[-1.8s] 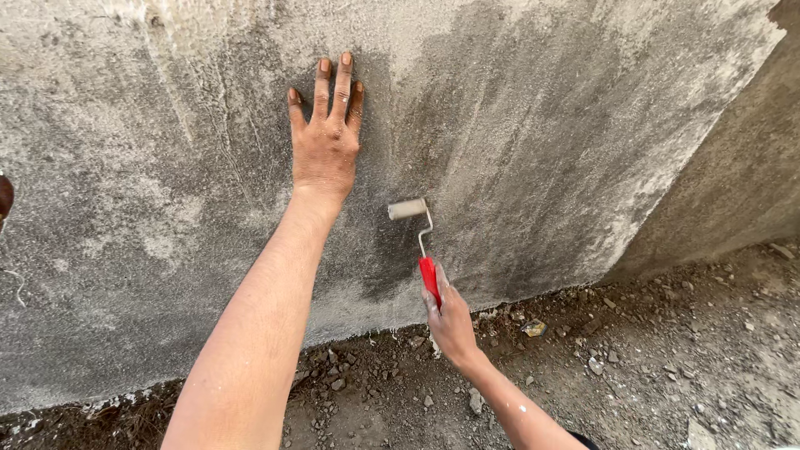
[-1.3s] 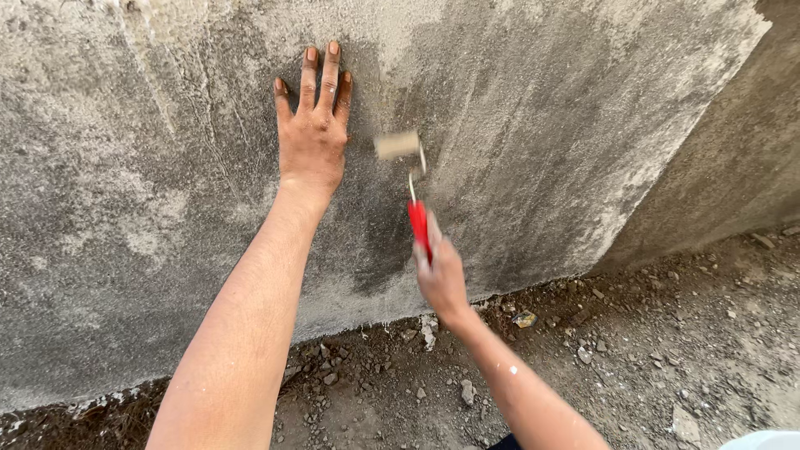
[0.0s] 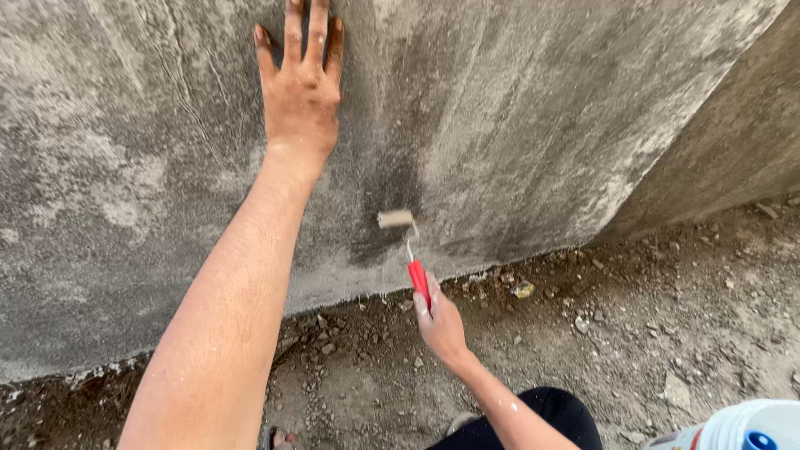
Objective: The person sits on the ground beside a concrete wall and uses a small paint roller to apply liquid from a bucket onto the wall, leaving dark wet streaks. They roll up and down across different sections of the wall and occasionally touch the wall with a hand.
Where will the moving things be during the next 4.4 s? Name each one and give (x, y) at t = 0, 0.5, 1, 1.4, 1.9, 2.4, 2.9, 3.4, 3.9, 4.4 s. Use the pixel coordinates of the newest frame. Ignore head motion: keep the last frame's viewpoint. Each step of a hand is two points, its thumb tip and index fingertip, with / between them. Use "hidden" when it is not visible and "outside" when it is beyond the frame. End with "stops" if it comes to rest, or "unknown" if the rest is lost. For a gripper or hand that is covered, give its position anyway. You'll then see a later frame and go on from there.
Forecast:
small paint roller with red handle: (414, 264) (414, 257) (418, 254) (406, 288) (437, 215) (414, 277) (403, 284) (412, 206) (403, 264) (413, 198)
left hand: (304, 77)/(334, 25) (310, 78)/(331, 21) (310, 81)/(329, 25) (310, 86)/(329, 20) (313, 83)/(334, 18) (306, 79)/(332, 18) (306, 83)/(330, 27) (309, 90)/(329, 28) (301, 134)/(317, 87) (312, 127)/(323, 85)
right hand: (418, 297)/(429, 270) (415, 291)/(428, 266) (419, 288)/(434, 259) (407, 318)/(418, 293) (431, 256)/(451, 225) (415, 312)/(429, 281) (406, 317)/(418, 286) (410, 247)/(429, 213) (401, 296)/(415, 264) (414, 242)/(427, 204)

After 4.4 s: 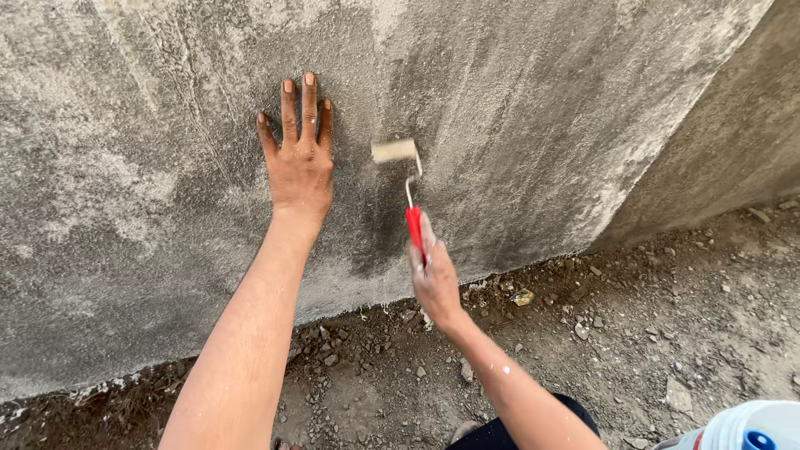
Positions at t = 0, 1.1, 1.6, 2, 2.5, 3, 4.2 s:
small paint roller with red handle: (412, 209) (405, 261) (423, 141) (416, 230) (430, 239) (430, 236) (424, 258)
left hand: (314, 143)/(324, 102) (325, 142)/(344, 91) (339, 140)/(356, 86) (344, 142)/(362, 88) (340, 146)/(364, 89) (333, 142)/(359, 89) (386, 235)/(354, 212)
right hand: (414, 252)/(426, 215) (406, 292)/(418, 254) (419, 184)/(443, 139) (414, 266)/(428, 229) (430, 276)/(440, 237) (436, 269)/(443, 236) (427, 293)/(438, 264)

